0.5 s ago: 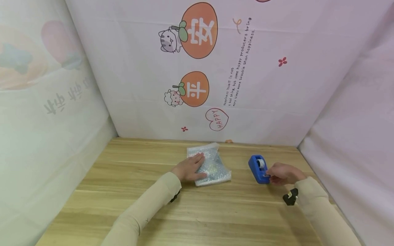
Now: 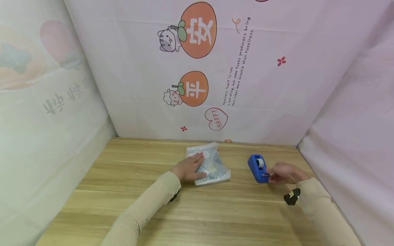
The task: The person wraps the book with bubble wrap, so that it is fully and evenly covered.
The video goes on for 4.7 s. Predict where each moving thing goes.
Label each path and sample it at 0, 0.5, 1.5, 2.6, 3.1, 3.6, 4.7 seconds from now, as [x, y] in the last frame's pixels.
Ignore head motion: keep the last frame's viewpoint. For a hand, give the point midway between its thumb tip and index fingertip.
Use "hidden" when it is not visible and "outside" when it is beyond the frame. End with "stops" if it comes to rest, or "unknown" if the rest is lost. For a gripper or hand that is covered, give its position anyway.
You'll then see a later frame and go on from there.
strip of clear tape: [266, 173] [266, 177] [267, 180] [266, 180] [266, 180] [269, 180] [232, 171]
right hand: [272, 175] [276, 180] [271, 184] [272, 184] [273, 182] [274, 183] [237, 171]

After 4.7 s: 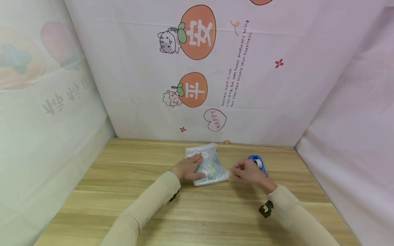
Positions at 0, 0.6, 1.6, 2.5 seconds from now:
strip of clear tape: [231, 171] [210, 168] [206, 170] hidden
right hand: [236, 171] [215, 167] [211, 168] unknown

